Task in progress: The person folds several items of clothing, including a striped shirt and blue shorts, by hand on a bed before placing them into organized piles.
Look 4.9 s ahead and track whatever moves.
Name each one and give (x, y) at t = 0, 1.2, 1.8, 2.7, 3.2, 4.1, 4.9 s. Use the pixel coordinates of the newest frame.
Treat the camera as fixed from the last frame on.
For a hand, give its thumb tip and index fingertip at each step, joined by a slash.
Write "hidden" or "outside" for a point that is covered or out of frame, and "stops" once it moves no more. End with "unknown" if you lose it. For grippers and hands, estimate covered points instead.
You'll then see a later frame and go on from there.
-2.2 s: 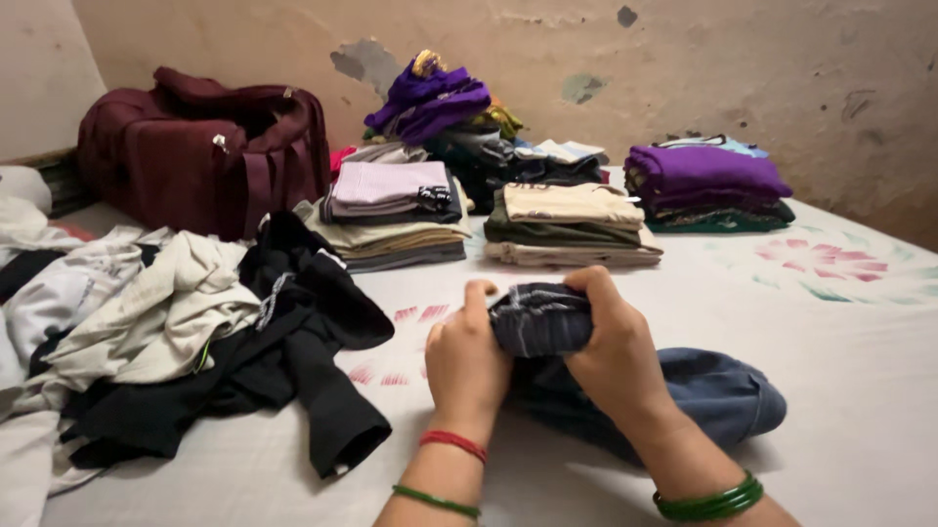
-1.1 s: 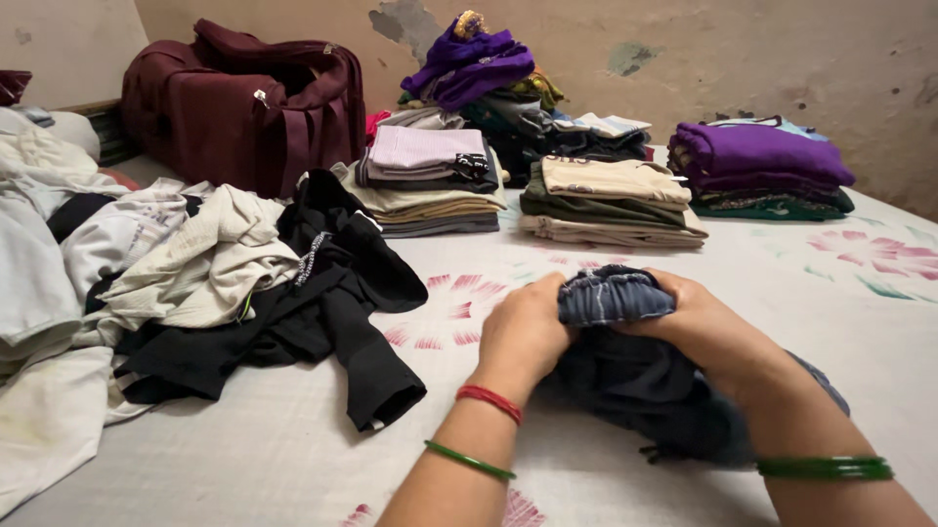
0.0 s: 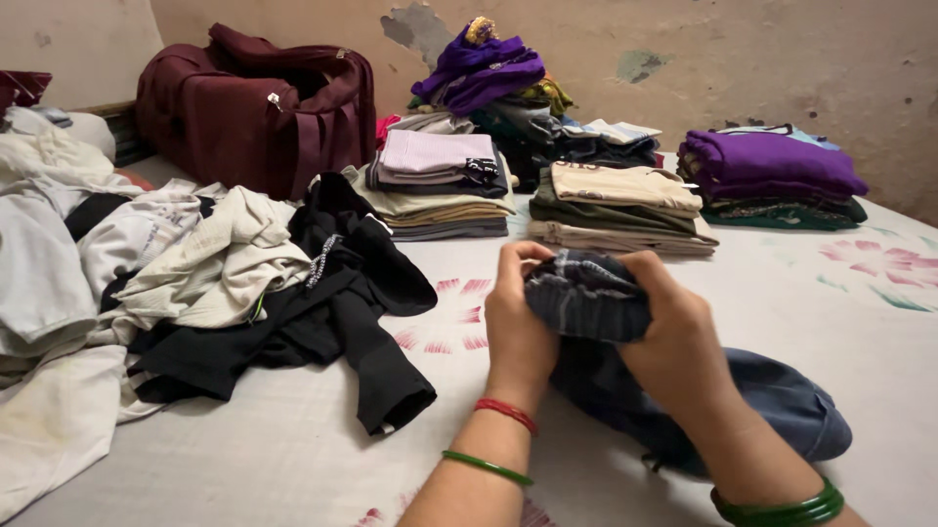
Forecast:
blue denim shorts: (638, 366) (627, 353) (641, 337) (652, 345) (622, 329) (597, 387) (589, 217)
left hand: (561, 280)/(547, 261) (558, 244)/(581, 261) (479, 279)/(469, 292) (578, 295)/(594, 245) (525, 251)/(527, 227) (527, 348)/(507, 344) (450, 67)/(491, 25)
right hand: (619, 314)/(615, 267) (613, 291)/(605, 299) (835, 258)/(831, 262) (642, 274)/(642, 245) (684, 255)/(688, 236) (653, 334)/(652, 320) outside

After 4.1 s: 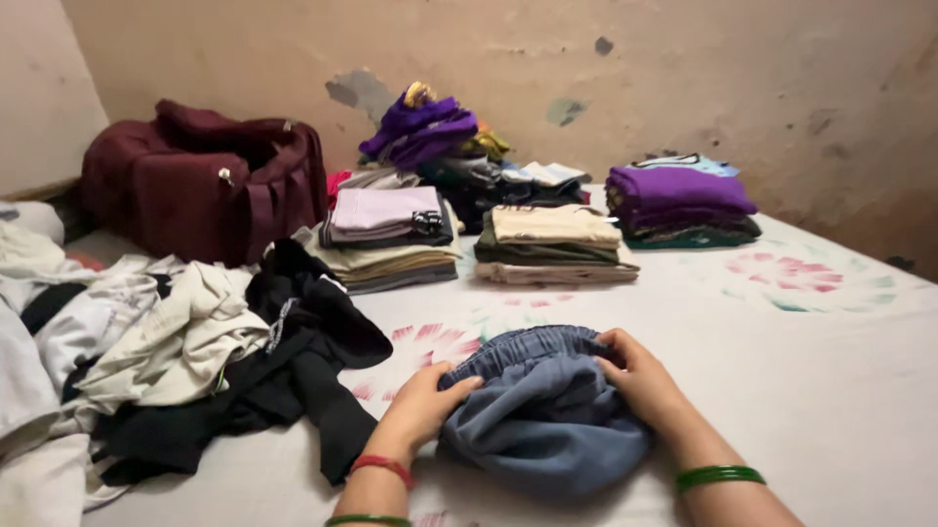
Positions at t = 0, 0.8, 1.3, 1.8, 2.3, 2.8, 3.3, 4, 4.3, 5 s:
blue denim shorts: (545, 410) (494, 280) (428, 341) (484, 298) (598, 277) (581, 377) (496, 418) (510, 416) (493, 407) (493, 412)
left hand: (480, 382)/(464, 381) (378, 176)/(406, 144) (286, 182)/(338, 176) (385, 175)/(349, 148) (504, 234)/(452, 236) (517, 406)/(482, 361) (412, 428)/(402, 398) (486, 423)/(458, 437) (550, 449)/(522, 395) (550, 475)/(519, 400)
right hand: (589, 356)/(588, 344) (709, 127)/(695, 90) (606, 302)/(607, 263) (625, 198)/(623, 169) (626, 342)/(614, 326) (564, 496)/(568, 463) (622, 409)/(617, 391) (644, 397)/(662, 434) (612, 454)/(617, 423) (609, 404)/(617, 425)

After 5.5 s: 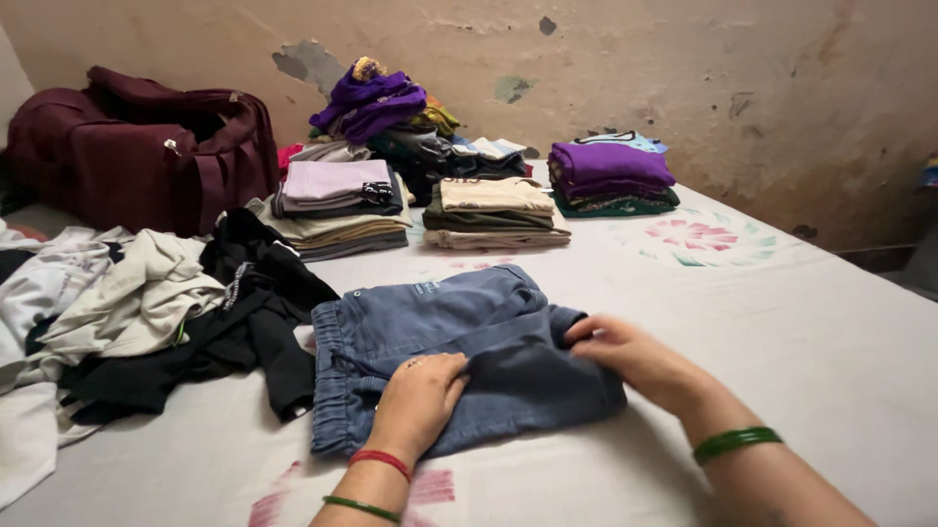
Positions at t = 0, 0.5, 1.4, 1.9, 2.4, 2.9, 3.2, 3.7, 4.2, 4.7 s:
blue denim shorts: (462, 356) (455, 364) (467, 401) (472, 400) (465, 379) (457, 376) (455, 375) (448, 376) (448, 378) (458, 383)
left hand: (467, 375)/(465, 362) (424, 470)/(408, 438) (434, 443)/(412, 426) (438, 374)/(421, 369) (476, 311)/(468, 302) (510, 360)/(504, 336) (498, 342)/(498, 341) (503, 352)/(476, 316) (501, 354)/(474, 319) (484, 341)/(477, 331)
right hand: (572, 363)/(563, 360) (592, 410)/(594, 402) (601, 416)/(609, 411) (564, 357)/(573, 382) (542, 328)/(541, 321) (564, 306)/(557, 306) (518, 286)/(521, 269) (513, 265)/(509, 259) (530, 328)/(526, 303) (566, 331)/(567, 318)

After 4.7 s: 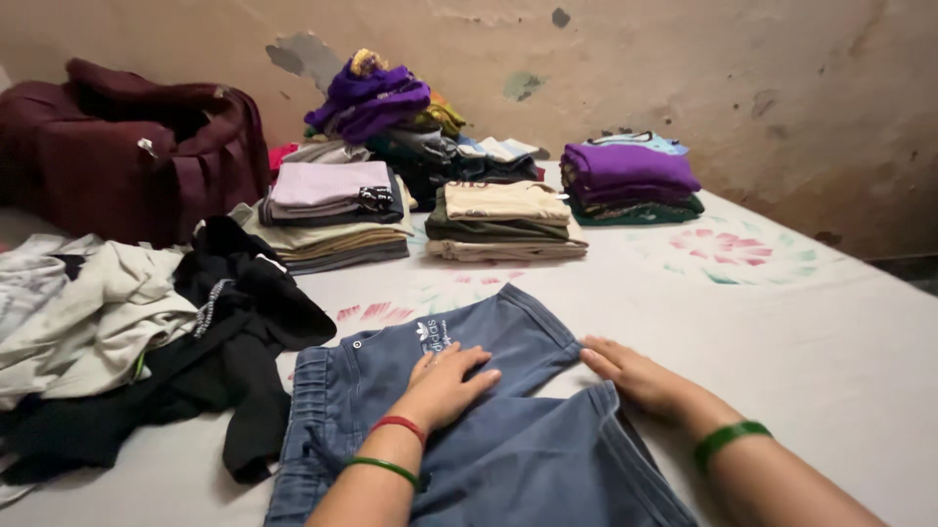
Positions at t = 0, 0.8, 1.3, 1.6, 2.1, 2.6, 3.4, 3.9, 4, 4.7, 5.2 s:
blue denim shorts: (462, 417) (465, 442) (459, 440) (478, 447) (478, 438) (483, 424) (469, 418) (466, 410) (466, 409) (463, 409) (472, 404)
left hand: (492, 371)/(484, 357) (421, 491)/(421, 471) (376, 461)/(380, 446) (412, 508)/(407, 489) (417, 485)/(409, 486) (387, 394)/(379, 395) (393, 391)/(382, 370) (386, 384)/(381, 378) (396, 388)/(382, 369) (387, 381)/(375, 369) (396, 387)/(390, 374)
right hand: (584, 358)/(583, 341) (653, 459)/(664, 489) (666, 451)/(660, 434) (668, 427)/(654, 403) (644, 451)/(622, 414) (641, 360)/(635, 348) (553, 305)/(544, 292) (547, 300)/(536, 288) (549, 300)/(538, 289) (546, 298)/(536, 286) (563, 278)/(552, 269)

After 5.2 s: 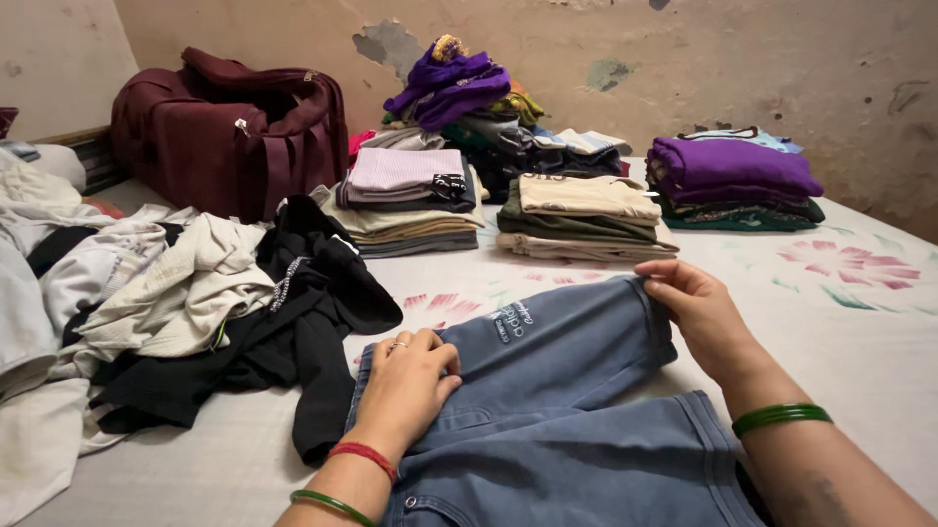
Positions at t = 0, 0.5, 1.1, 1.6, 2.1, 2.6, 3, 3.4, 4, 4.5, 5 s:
blue denim shorts: (539, 414) (533, 417) (542, 440) (551, 465) (549, 460) (554, 390) (559, 414) (615, 483) outside outside (638, 493)
left hand: (460, 387)/(455, 372) (448, 359)/(443, 357) (446, 349)/(439, 345) (462, 466)/(445, 434) (443, 435)/(438, 422) (389, 305)/(398, 300) (394, 271)/(388, 238) (357, 236)/(350, 272) (610, 496)/(576, 433) outside/(587, 476) (484, 427)/(476, 406)
right hand: (652, 285)/(639, 273) (647, 306)/(628, 287) (702, 346)/(703, 339) (681, 473)/(674, 415) (686, 429)/(682, 411) (764, 304)/(769, 286) (825, 259)/(825, 235) (891, 273)/(835, 276) (834, 302)/(803, 297) (844, 302)/(817, 291) (856, 286)/(836, 277)

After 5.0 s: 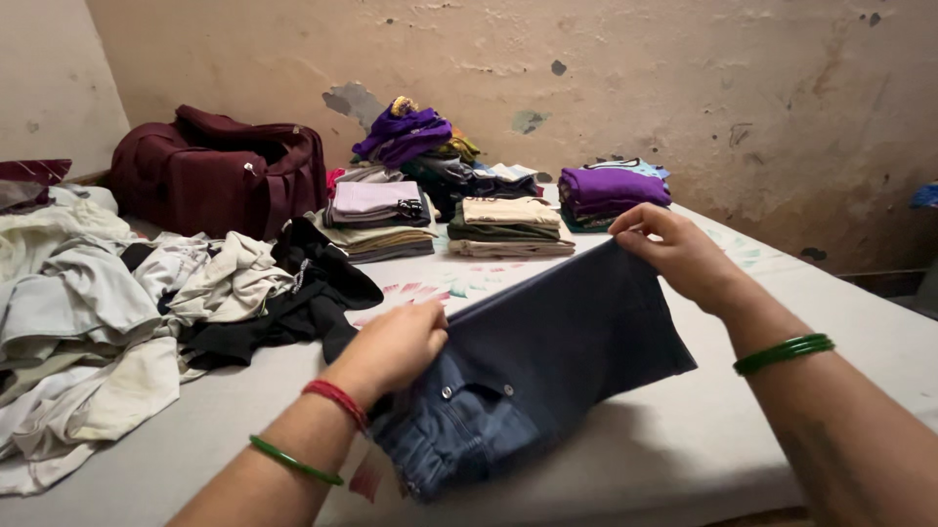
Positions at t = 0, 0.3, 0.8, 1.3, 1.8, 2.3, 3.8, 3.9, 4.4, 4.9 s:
blue denim shorts: (528, 359) (531, 350) (505, 387) (507, 381) (480, 366) (510, 358) (501, 359) (497, 362) (501, 369) (492, 367)
left hand: (441, 335)/(436, 328) (425, 271)/(425, 275) (443, 306)/(439, 311) (438, 323)/(444, 324) (427, 354)/(424, 330) (414, 391)/(404, 363) (463, 380)/(449, 364) (467, 385)/(465, 335) (477, 396)/(463, 365) (494, 367)/(478, 369)
right hand: (618, 236)/(613, 234) (648, 212)/(634, 213) (584, 304)/(585, 300) (574, 319)/(576, 314) (566, 371)/(560, 343) (462, 394)/(461, 352) (528, 363)/(520, 356) (538, 367)/(536, 349) (554, 385)/(555, 371) (581, 372)/(590, 369)

